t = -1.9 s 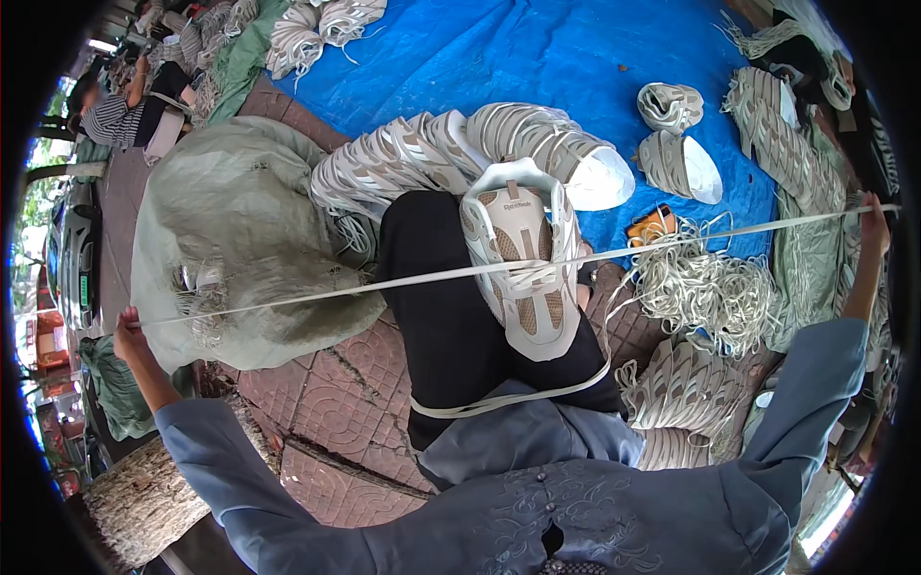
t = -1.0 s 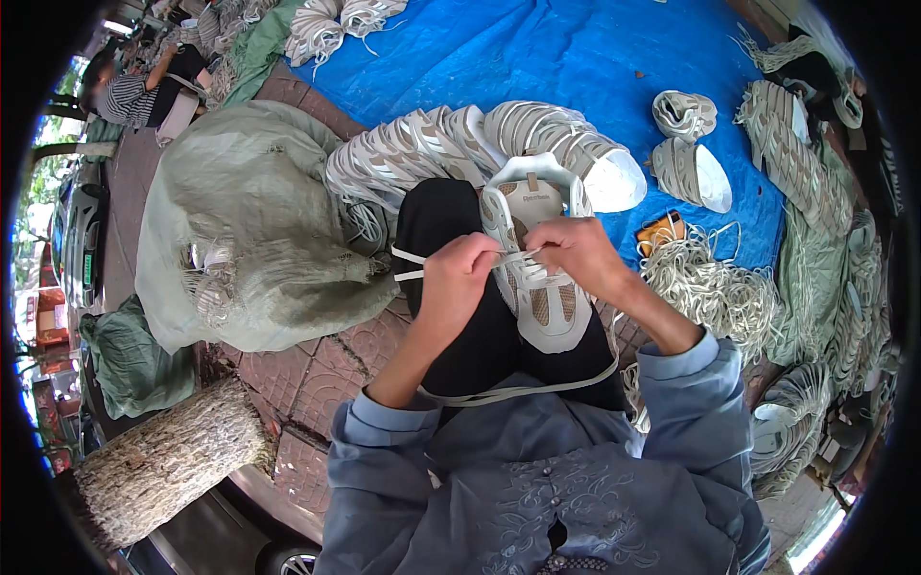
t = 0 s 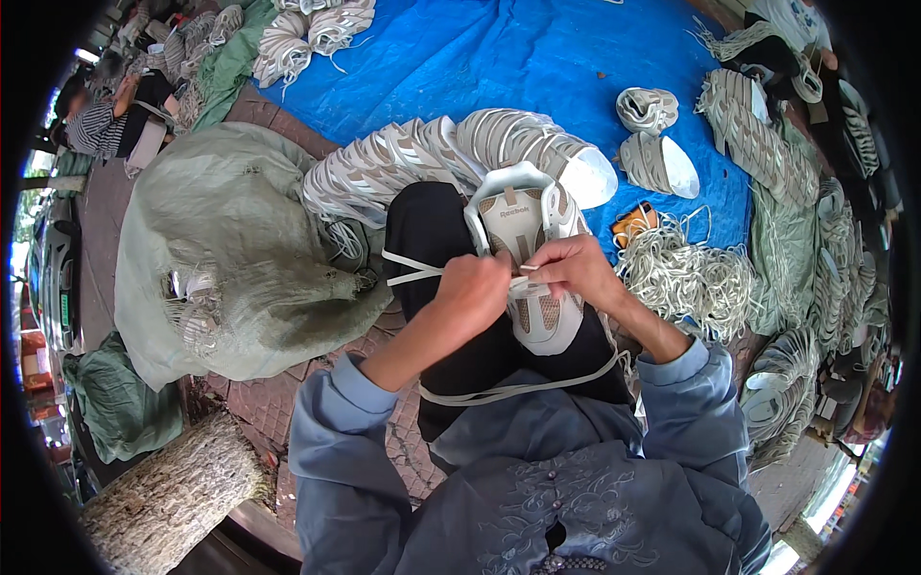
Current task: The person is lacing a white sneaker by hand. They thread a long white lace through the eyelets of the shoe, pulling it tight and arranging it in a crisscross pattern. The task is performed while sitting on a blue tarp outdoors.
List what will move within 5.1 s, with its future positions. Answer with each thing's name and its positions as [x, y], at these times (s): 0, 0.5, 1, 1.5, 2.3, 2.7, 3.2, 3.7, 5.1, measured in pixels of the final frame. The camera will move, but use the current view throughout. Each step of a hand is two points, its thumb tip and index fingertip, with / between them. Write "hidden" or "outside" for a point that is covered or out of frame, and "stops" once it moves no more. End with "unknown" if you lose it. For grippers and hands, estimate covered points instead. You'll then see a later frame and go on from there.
white and beige sneaker upper: [528, 260] [534, 255] [529, 255] [523, 256] [543, 247] [525, 251] stops
long white shoelace: [525, 279] [538, 268] [539, 264] [536, 265] [544, 249] [525, 253] [531, 251] stops
left hand: [498, 272]/[493, 269] [520, 255]/[514, 256] [534, 236]/[532, 242] [534, 238]/[532, 240] [352, 188]/[360, 180] [187, 257]/[187, 254] [506, 271]/[507, 260] [501, 252]/[502, 248] [508, 259]/[508, 243]
right hand: [531, 279]/[531, 278] [557, 271]/[556, 265] [552, 251]/[561, 247] [555, 250]/[559, 245] [601, 152]/[592, 162] [733, 139]/[729, 138] [553, 242]/[550, 233] [564, 235]/[546, 226] [592, 229]/[592, 229]

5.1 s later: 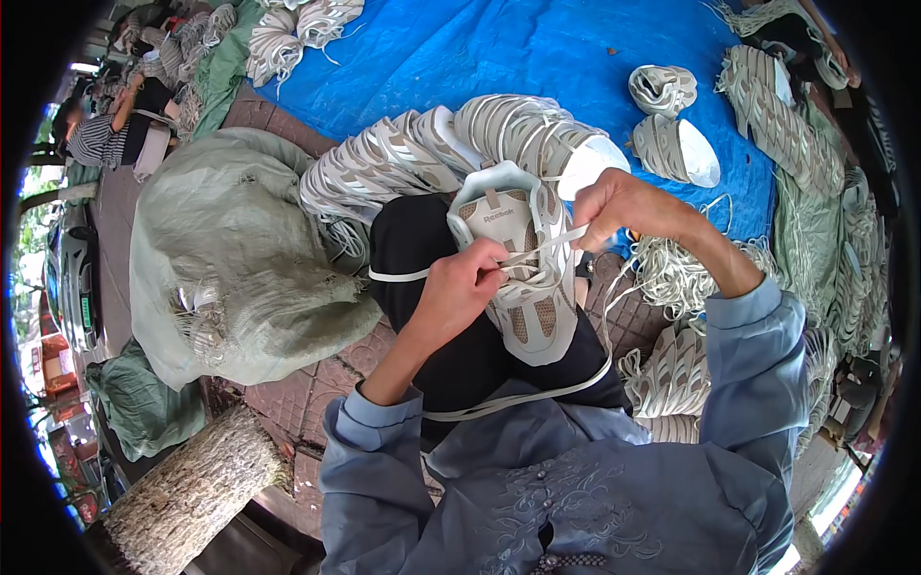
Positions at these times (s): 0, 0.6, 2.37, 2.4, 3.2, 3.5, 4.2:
left hand: [498, 274]/[498, 257] [500, 266]/[510, 239] [508, 243]/[501, 242] [508, 241]/[502, 241] [559, 217]/[562, 215] [476, 237]/[479, 231] [497, 237]/[501, 222]
right hand: [587, 248]/[588, 246] [588, 123]/[590, 154] [524, 283]/[523, 276] [521, 283]/[520, 276] [532, 237]/[529, 247] [558, 277]/[556, 260] [559, 231]/[553, 224]

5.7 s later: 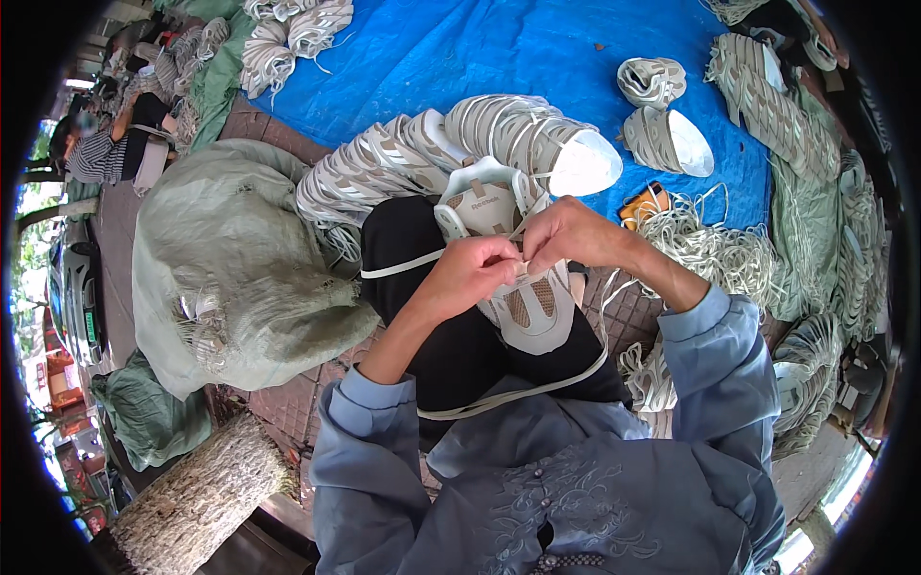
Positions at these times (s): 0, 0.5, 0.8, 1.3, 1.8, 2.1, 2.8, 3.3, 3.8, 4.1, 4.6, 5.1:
white and beige sneaker upper: [509, 257] [509, 257] [507, 259] [509, 257] [498, 262] [508, 261] [509, 256] [510, 255] [507, 258] [505, 259] [503, 264] [464, 281]
long white shoelace: [515, 263] [514, 265] [514, 265] [509, 257] [493, 265] [502, 262] [501, 255] [503, 254] [501, 257] [500, 258] [496, 268] [461, 285]
left hand: [515, 268]/[513, 274] [511, 265]/[509, 275] [509, 260]/[506, 261] [475, 240]/[472, 236] [364, 282]/[367, 280] [371, 268]/[372, 262] [335, 242]/[341, 225] [261, 284]/[263, 268] [219, 319]/[221, 309] [180, 342]/[180, 333] [191, 404]/[194, 400] [165, 386]/[167, 378]
right hand: [541, 269]/[528, 255] [525, 277]/[521, 261] [543, 284]/[549, 271] [555, 259]/[558, 252] [521, 245]/[521, 242] [529, 235]/[523, 227] [560, 188]/[547, 170] [559, 185]/[564, 166] [581, 118]/[569, 112] [660, 61]/[648, 49] [767, 64]/[759, 56] unknown

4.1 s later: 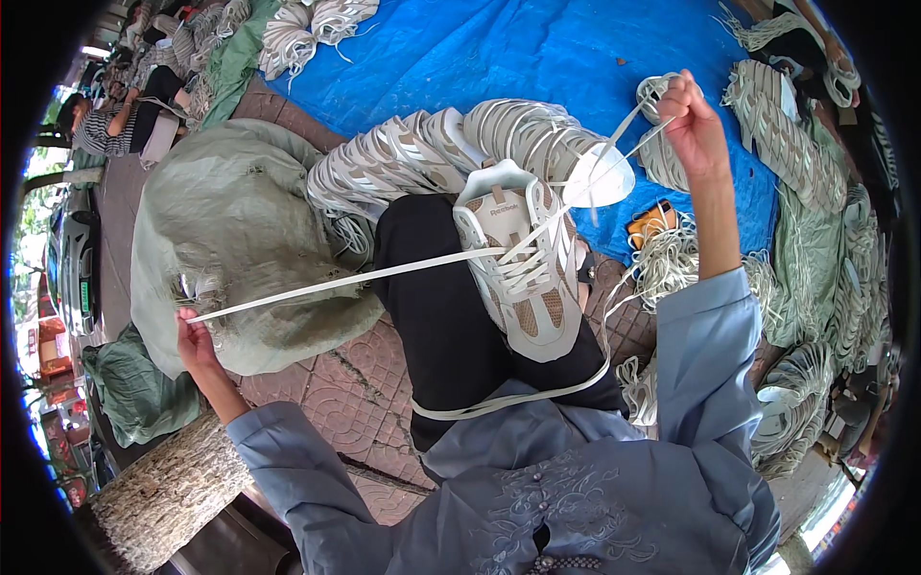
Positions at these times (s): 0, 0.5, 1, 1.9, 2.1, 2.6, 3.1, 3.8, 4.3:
white and beige sneaker upper: [521, 263] [521, 268] [489, 281] [523, 265] stops
long white shoelace: [517, 262] [514, 271] [487, 284] [510, 274] [506, 278] [506, 284] [504, 287] [523, 277] [520, 274]
left hand: [176, 318]/[177, 310] [182, 382]/[185, 379] [158, 362]/[160, 354] [476, 269]/[477, 268] [481, 276]/[481, 272] [482, 281]/[480, 271] [479, 277]/[481, 275] [509, 248]/[506, 248] [522, 244]/[522, 246]
right hand: [689, 85]/[679, 72] [787, 97]/[780, 88] unknown

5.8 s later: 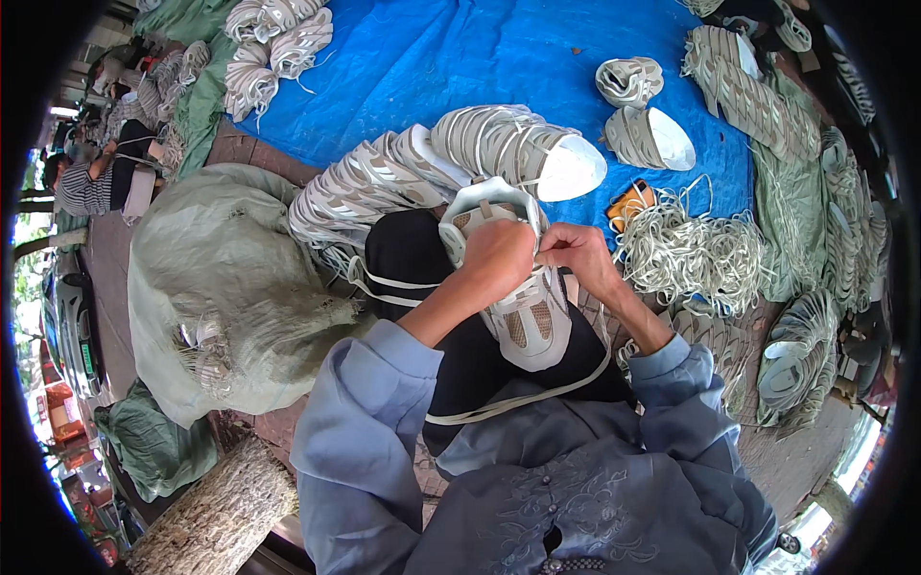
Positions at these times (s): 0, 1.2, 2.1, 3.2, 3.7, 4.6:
long white shoelace: [517, 282] [503, 262] [502, 266] [503, 263] [498, 262] [507, 262]
left hand: [522, 249]/[517, 253] [207, 300]/[208, 296] [465, 273]/[468, 260] [470, 260]/[470, 251] [415, 265]/[417, 258] [495, 232]/[487, 213]
right hand: [541, 258]/[545, 255] [730, 108]/[723, 106] [512, 244]/[500, 241] [540, 247]/[534, 238] [519, 245]/[523, 239] [527, 203]/[533, 201]

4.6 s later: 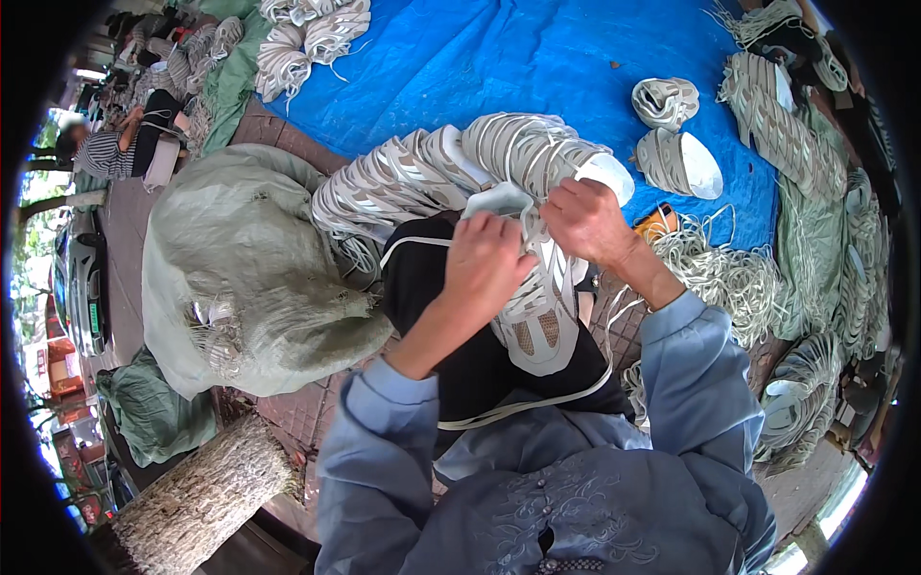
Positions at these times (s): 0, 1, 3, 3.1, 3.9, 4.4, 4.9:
long white shoelace: [527, 280] [509, 289] [518, 288] [516, 289] [515, 283] [510, 290] [512, 292]
left hand: [519, 248]/[512, 229] [156, 293]/[163, 285] [495, 263]/[497, 260] [491, 266]/[495, 261] stops
right hand: [553, 223]/[559, 222] [788, 100]/[776, 87] [529, 260]/[527, 257] [527, 267]/[524, 264] [527, 262]/[525, 258] [521, 267]/[517, 263] [519, 268]/[519, 264]

